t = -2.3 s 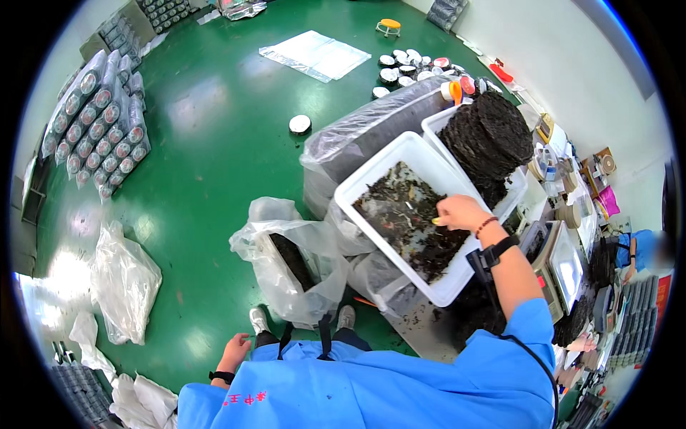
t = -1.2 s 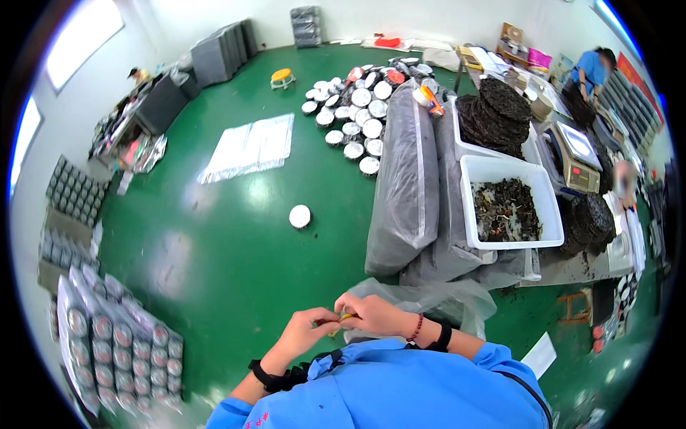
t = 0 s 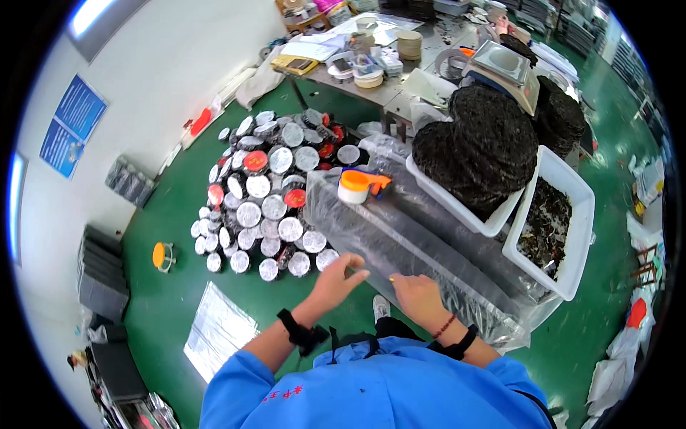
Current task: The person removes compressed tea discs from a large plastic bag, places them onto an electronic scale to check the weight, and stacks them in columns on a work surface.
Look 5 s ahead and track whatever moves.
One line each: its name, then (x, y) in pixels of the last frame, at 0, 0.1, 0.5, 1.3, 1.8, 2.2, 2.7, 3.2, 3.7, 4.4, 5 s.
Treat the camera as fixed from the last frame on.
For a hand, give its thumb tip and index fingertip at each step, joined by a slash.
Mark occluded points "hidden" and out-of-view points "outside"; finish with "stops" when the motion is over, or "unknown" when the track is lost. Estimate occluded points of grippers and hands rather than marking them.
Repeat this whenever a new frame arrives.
small yellow utility knife: (392, 279) (414, 265) (468, 304) (414, 302) hidden hidden hidden hidden (477, 295) (533, 227) (533, 227)
orange tape dispenser: (361, 186) (361, 186) (365, 178) (410, 131) (408, 132) (408, 132) (408, 132) (408, 132) (408, 132) hidden hidden
large plastic bag of tea discs: (407, 257) (407, 257) (407, 257) (407, 257) (407, 257) (407, 257) (407, 257) (407, 257) (407, 257) (407, 257) (391, 299)
left hand: (364, 275)/(360, 265) (361, 235)/(360, 212) (362, 193)/(361, 186) (413, 162)/(415, 148) (315, 187)/(314, 180) (310, 179)/(307, 177) (309, 173)/(305, 174) (458, 298)/(483, 284) (467, 334)/(482, 316) (474, 336)/(495, 310) (480, 358)/(486, 351)
right hand: (395, 288)/(395, 282) (414, 270)/(414, 265) (463, 299)/(462, 299) (408, 295)/(410, 293) (332, 208)/(334, 205) (307, 200)/(308, 203) (429, 283)/(433, 285) (519, 359)/(520, 358) (501, 308)/(503, 300) (537, 343)/(548, 335) (505, 336)/(515, 323)

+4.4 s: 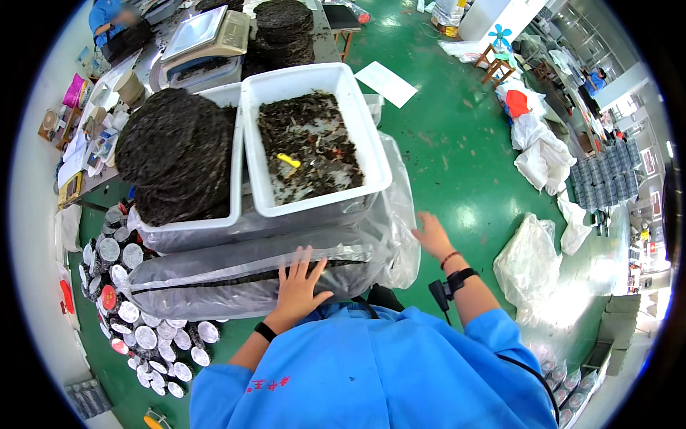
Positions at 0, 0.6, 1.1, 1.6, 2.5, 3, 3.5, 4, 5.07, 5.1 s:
empty clear plastic bag: (400, 220) (403, 187) (401, 196) (433, 208) hidden hidden hidden hidden (502, 219) (502, 219)
large plastic bag of tea discs: (257, 276) (261, 310) (251, 296) (253, 292) (307, 310) (390, 287) (403, 245) (395, 200) (399, 224) (399, 224)
tall stack of dark tea discs: hidden hidden hidden (312, 285) (365, 273) (422, 239) (421, 188) (403, 145) (413, 205) (413, 209)
left hand: (331, 293)/(324, 259) (360, 299)/(356, 293) (367, 283)/(360, 274) (317, 319)/(311, 315) (386, 306)/(384, 307) (458, 226)/(456, 226) (448, 166)/(448, 169) (439, 116)/(438, 123) (451, 168)/(451, 171) (451, 167)/(451, 170)
right hand: (413, 231)/(419, 214) (391, 237)/(389, 219) (408, 251)/(413, 223) (498, 225)/(500, 225) (420, 188)/(412, 190) (411, 188)/(408, 176) (390, 135)/(395, 134) (374, 91)/(380, 90) (439, 189)/(433, 204) (443, 188)/(439, 204)

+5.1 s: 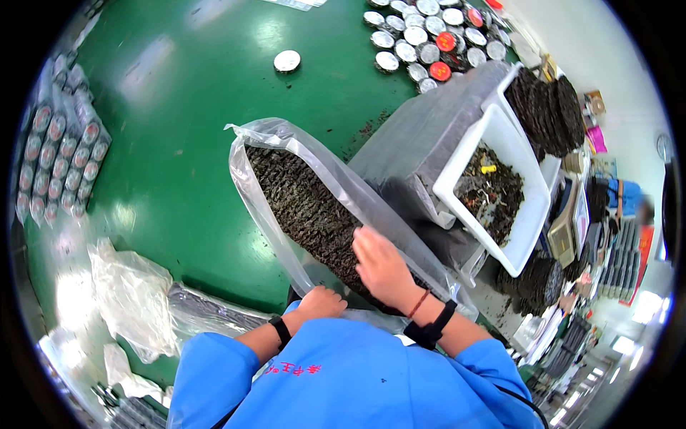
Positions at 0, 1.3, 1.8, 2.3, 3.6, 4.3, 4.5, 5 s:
large plastic bag of tea discs: (327, 220) (400, 264) stops
tall stack of dark tea discs: (338, 238) (430, 300) (422, 292) (430, 291) (407, 281) (437, 308) (502, 322) (541, 314)
left hand: (337, 313)/(333, 311) (395, 330)/(418, 316) (360, 248)/(370, 246) (415, 300)/(423, 273) (404, 281)/(406, 250) (264, 270)/(288, 240) (388, 389)/(402, 330) (474, 296)/(484, 300)
right hand: (358, 269)/(354, 245) (448, 219)/(410, 228) (481, 294)/(461, 245) (470, 271)/(457, 262) (441, 288)/(431, 287) (490, 316)/(465, 305) (523, 330)/(513, 316) (574, 361)/(582, 335)

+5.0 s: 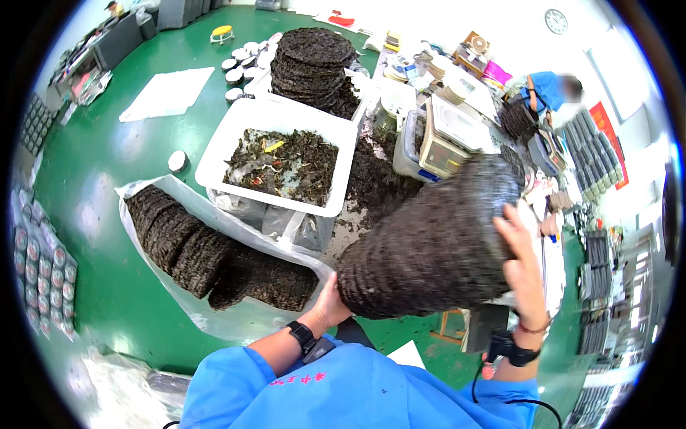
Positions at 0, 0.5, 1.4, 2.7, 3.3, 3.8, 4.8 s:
tall stack of dark tea discs: (429, 245) (392, 197) (404, 176) stops
dark round tea disc: hidden (398, 182) (432, 141) (477, 132) (482, 137) stops
left hand: (336, 269)/(364, 271) (347, 249)/(343, 249) (405, 166)/(376, 143) (452, 163)/(441, 147) (445, 241)/(428, 209) unknown
right hand: (506, 263)/(499, 222) (421, 227)/(422, 190) (459, 165)/(450, 154) (501, 140)/(501, 141) (463, 224)/(461, 210) (451, 219)/(446, 208) (492, 192)/(489, 184)

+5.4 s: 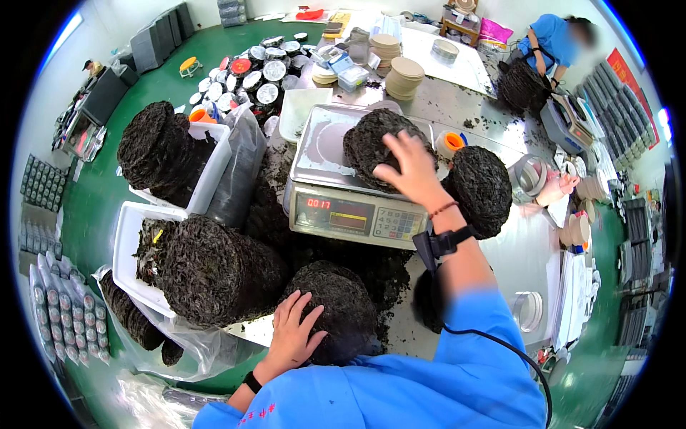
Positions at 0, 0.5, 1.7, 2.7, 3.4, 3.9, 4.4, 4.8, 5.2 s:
dark round tea disc: (386, 148) (455, 262) (473, 280) stops
dark round tea disc: (202, 270) (202, 270) (196, 249) (298, 146) (376, 141) (376, 141) (376, 141) (376, 141) (380, 147)
small dark tea scrap: hidden hidden hidden hidden hidden hidden (348, 272) (385, 127) hidden
left hand: (323, 337)/(322, 311) (233, 321)/(222, 299) (178, 296)/(170, 266) (188, 293)/(168, 264) (348, 378)/(362, 352) (348, 378)/(358, 353) (349, 366)/(358, 339) (351, 360)/(360, 329) (313, 337)/(309, 309)
right hand: (377, 173)/(387, 140) (450, 300)/(442, 285) (233, 290)/(205, 257) (314, 163)/(334, 135) (363, 266)/(344, 257) (329, 272)/(315, 273) (359, 277)/(344, 262) (399, 146)/(386, 120) (364, 197)/(363, 154)

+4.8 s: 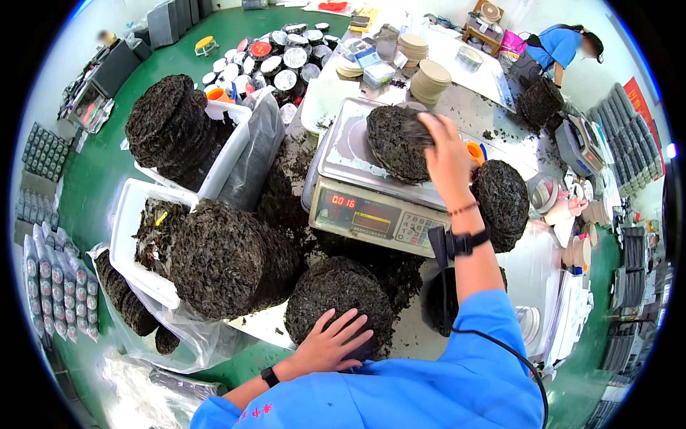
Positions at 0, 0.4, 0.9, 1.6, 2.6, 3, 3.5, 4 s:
dark round tea disc: (403, 143) (408, 150) (499, 291) (487, 298) stops
dark round tea disc: (338, 309) (338, 309) (338, 309) (340, 314) (424, 258) (416, 257) (380, 239) (407, 155)
left hand: (360, 364)/(372, 334) (324, 340)/(324, 312) (301, 329)/(269, 295) (314, 328)/(287, 295) (342, 353)/(346, 328) (336, 349)/(335, 338) (333, 324)/(316, 308) (312, 330)/(283, 300)
right hand: (430, 152)/(421, 124) (385, 199)/(389, 155) (484, 311)/(487, 296) (359, 356)/(353, 323) (450, 284)/(478, 256) (444, 281)/(435, 267) (409, 269)/(414, 260) (409, 232)/(417, 207)

